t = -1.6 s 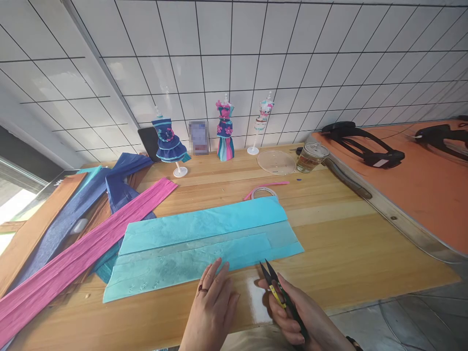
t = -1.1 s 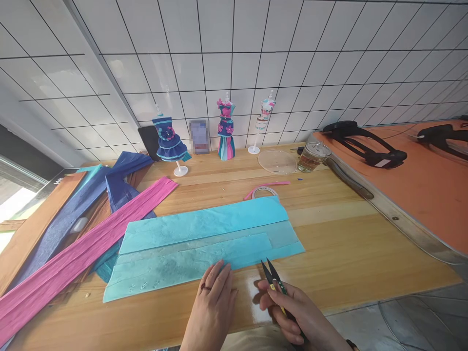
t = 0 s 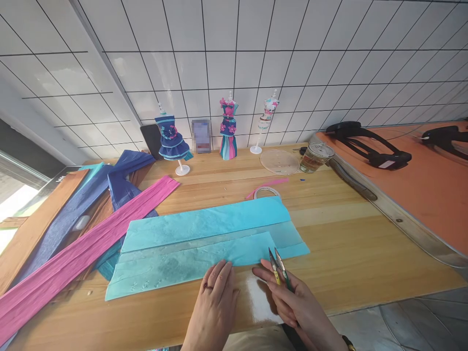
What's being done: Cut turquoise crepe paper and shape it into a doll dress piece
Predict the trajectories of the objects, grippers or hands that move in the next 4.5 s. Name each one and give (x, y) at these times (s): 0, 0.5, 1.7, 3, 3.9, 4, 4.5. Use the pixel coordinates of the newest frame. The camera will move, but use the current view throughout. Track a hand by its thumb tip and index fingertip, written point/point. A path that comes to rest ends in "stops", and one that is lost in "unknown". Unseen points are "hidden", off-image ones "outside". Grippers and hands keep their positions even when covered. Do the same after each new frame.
thread snips with green and yellow handle: (280, 270) (282, 264) (307, 277) (296, 304) (264, 303) (264, 303) (261, 298)
left hand: (232, 288)/(239, 269) (232, 290)/(239, 273) (262, 249)/(277, 253) (241, 258)/(253, 270) (233, 262)/(243, 286) (233, 262)/(244, 288) (234, 263)/(235, 296)
right hand: (269, 278)/(262, 264) (273, 267)/(263, 256) (308, 261)/(286, 269) (293, 276)/(278, 302) (261, 274)/(239, 290) (259, 273)/(237, 286) (262, 264)/(240, 286)

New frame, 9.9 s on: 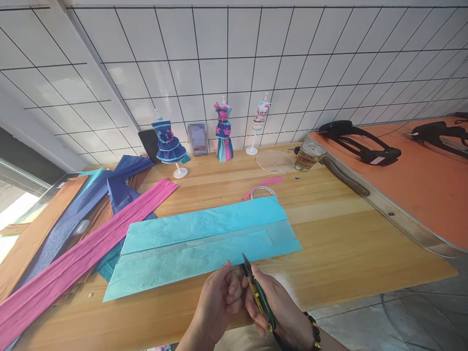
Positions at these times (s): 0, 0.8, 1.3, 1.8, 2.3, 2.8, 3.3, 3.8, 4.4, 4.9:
thread snips with green and yellow handle: (257, 292) (295, 259) (298, 257) (302, 255) (311, 213) (288, 187) (281, 208) (275, 217) (254, 248) (254, 246)
folded turquoise crepe paper sheet: (205, 244) (206, 245) (205, 244) (203, 242) (204, 242) (193, 237) (192, 233) (194, 234) (194, 237) (191, 237)
white tape roll: (263, 194) (263, 194) (263, 194) (263, 194) (263, 194) (277, 194) (284, 193) stops
left hand: (232, 260)/(231, 292) (239, 270)/(240, 263) (232, 264)/(239, 259) (231, 228)/(232, 215) (220, 213)/(221, 214) (208, 209)/(210, 210) (227, 222)/(229, 212) (238, 240)/(238, 219) (223, 236)/(223, 240) (230, 253)/(223, 247)
right hand: (255, 261)/(242, 285) (287, 262)/(281, 256) (301, 262)/(292, 253) (302, 259)/(293, 252) (301, 215)/(299, 212) (284, 189)/(286, 190) (273, 210)/(273, 208) (270, 220)/(268, 220) (259, 241)/(251, 239) (260, 238)/(252, 237)

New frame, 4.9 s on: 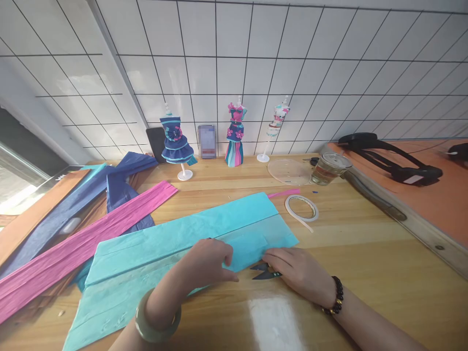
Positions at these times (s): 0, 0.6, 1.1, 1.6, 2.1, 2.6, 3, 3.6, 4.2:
thread snips with green and yellow handle: (266, 272) (273, 262) (274, 260) (274, 259) (271, 255) (275, 301) (269, 299) (272, 304) (278, 305)
left hand: (235, 277)/(227, 268) (237, 267)/(237, 268) (241, 270)/(236, 266) (232, 266)/(234, 271) (232, 266)/(234, 274) stops
right hand: (274, 262)/(263, 260) (287, 255)/(269, 254) (289, 254)/(269, 252) (286, 253)/(270, 252) (276, 252)/(273, 270) (267, 274)/(258, 296) (260, 270)/(252, 291) (265, 274)/(253, 298) (271, 277)/(259, 300)

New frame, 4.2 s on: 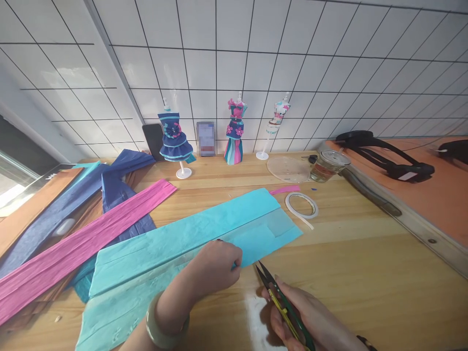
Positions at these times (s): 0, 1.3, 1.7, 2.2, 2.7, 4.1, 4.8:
thread snips with green and yellow handle: (282, 302) (299, 281) (296, 283) (296, 281) (312, 291) (280, 306) (272, 306)
left hand: (233, 265)/(235, 273) (237, 268)/(234, 271) (249, 294)/(245, 298) (236, 250)/(226, 267) (240, 289)/(228, 275) (232, 270)/(231, 277) (232, 274)/(234, 278)
right hand: (274, 275)/(262, 298) (287, 285)/(277, 294) (284, 290)/(272, 282) (287, 285)/(270, 283) (299, 299)/(281, 291) (271, 287)/(260, 307) (266, 276)/(251, 299)

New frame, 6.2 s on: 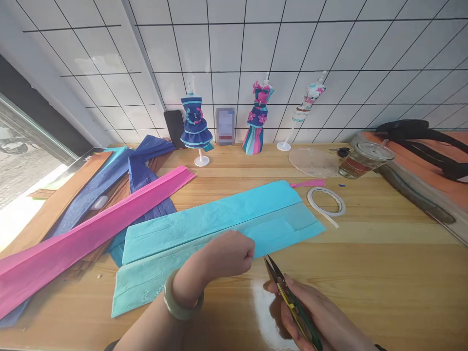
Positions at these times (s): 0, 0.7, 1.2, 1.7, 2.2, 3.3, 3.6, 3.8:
thread snips with green and yellow handle: (290, 299) (289, 299) (292, 300) (294, 300) (293, 301) (328, 245) (341, 235) (348, 234)
left hand: (241, 258)/(245, 267) (243, 255)/(247, 266) (251, 242)/(250, 233) (250, 246)/(250, 230) (250, 247)/(247, 239) (255, 249)/(250, 238) (259, 252)/(254, 234) (245, 212)/(240, 201)
right hand: (284, 273)/(268, 288) (286, 272)/(270, 290) (288, 274)/(271, 292) (289, 275)/(274, 292) (289, 276)/(273, 292) (335, 255)/(323, 253) (329, 239)/(331, 244) (336, 236)/(333, 240)

